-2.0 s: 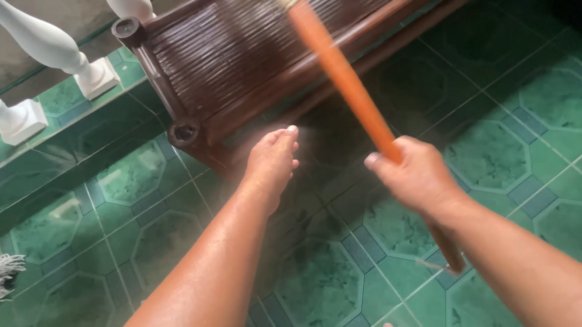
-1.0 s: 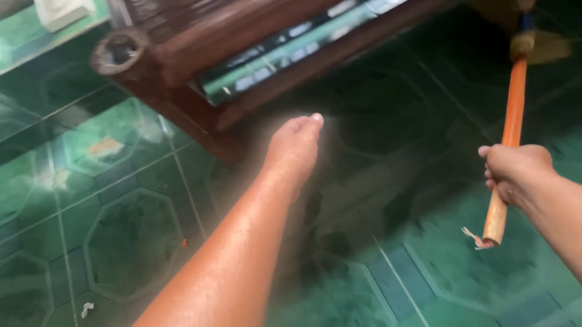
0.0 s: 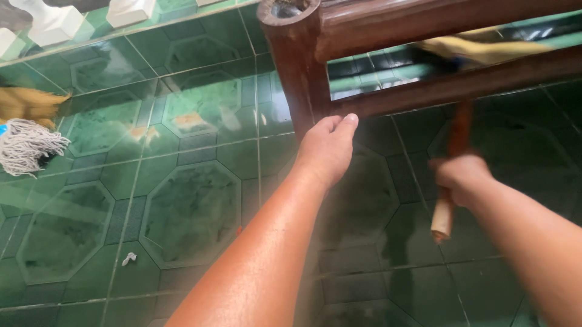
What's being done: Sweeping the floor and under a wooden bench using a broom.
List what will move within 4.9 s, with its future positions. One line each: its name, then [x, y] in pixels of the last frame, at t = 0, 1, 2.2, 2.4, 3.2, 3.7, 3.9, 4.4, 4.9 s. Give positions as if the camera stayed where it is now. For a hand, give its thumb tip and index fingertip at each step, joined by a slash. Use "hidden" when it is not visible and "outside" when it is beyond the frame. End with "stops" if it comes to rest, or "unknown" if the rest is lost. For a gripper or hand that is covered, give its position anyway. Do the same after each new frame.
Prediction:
straw broom with orange handle: [461, 127] [447, 142] [466, 189] [429, 208] [441, 280] outside outside [283, 298] [203, 251]
left hand: [352, 117]/[345, 122] [334, 122]/[328, 130] [308, 151]/[313, 160] [298, 148]/[305, 157] [213, 115]/[246, 135] [124, 107]/[188, 134] [116, 107]/[182, 129] [57, 122]/[131, 140] outside/[60, 151]
right hand: [436, 166]/[442, 164] [466, 209]/[479, 196] [503, 304]/[517, 279] outside/[495, 312] outside outside outside outside outside

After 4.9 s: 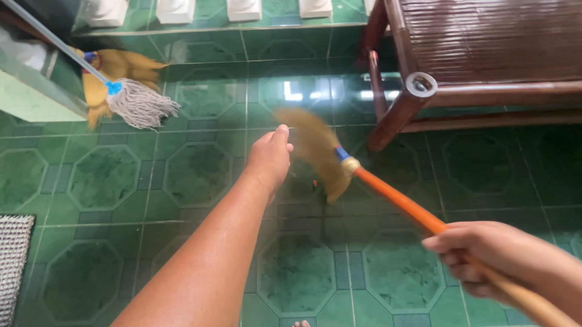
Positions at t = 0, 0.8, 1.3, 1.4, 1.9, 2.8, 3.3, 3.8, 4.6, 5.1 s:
straw broom with orange handle: [382, 188] [265, 210] [341, 116] [358, 113] [342, 139] [343, 107] [367, 98] [284, 76] [328, 71] [274, 123]
left hand: [282, 128]/[286, 134] [223, 138]/[235, 148] [209, 126]/[221, 136] [214, 121]/[226, 132] [260, 100]/[267, 113] [260, 80]/[267, 97] [234, 83]/[245, 101] [214, 94]/[226, 109] [200, 102]/[212, 117] [208, 108]/[218, 121]
right hand: [426, 242]/[442, 249] [269, 237]/[276, 240] [372, 176]/[381, 178] [379, 165]/[388, 166] [369, 176]/[377, 182] [377, 153]/[386, 155] [371, 126]/[378, 133] [294, 95]/[301, 97] [354, 101]/[361, 108] [316, 143]/[323, 142]

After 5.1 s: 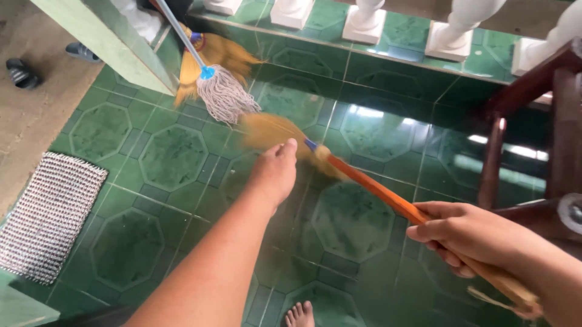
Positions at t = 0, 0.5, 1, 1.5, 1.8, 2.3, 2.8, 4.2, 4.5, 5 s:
straw broom with orange handle: [359, 179] [496, 170] [388, 226] [462, 177] [414, 207] [265, 215] [282, 111] [365, 79] [333, 141] [170, 168]
left hand: [291, 141]/[295, 153] [332, 161]/[333, 172] [314, 190]/[315, 198] [246, 206]/[256, 209] [207, 216]/[226, 227] [124, 224]/[149, 224] [91, 251]/[121, 246] [169, 168]/[188, 170] [148, 180]/[168, 183] [86, 193]/[118, 195]
right hand: [409, 233]/[414, 225] [502, 228]/[509, 225] [409, 266]/[411, 270] [459, 210]/[467, 221] [407, 225]/[411, 227] [262, 193]/[264, 189] [341, 94]/[343, 108] [398, 96]/[414, 104] [327, 156]/[335, 152] [155, 118]/[164, 118]

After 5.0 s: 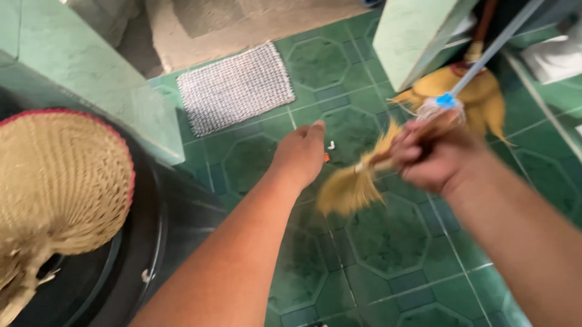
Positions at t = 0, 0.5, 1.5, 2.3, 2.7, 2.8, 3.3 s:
straw broom with orange handle: [377, 161] [405, 96] [353, 220] [342, 274] [386, 129] [386, 104] [348, 196]
left hand: [317, 122]/[319, 136] [287, 118]/[291, 131] [268, 237]/[274, 232] [255, 290]/[261, 279] [303, 219]/[304, 218] [306, 200]/[308, 201] [279, 173]/[283, 176]
right hand: [416, 120]/[424, 127] [482, 139]/[467, 142] [502, 203]/[501, 199] [380, 259]/[383, 254] [435, 122]/[433, 121] [447, 102]/[440, 101] [419, 175]/[409, 171]

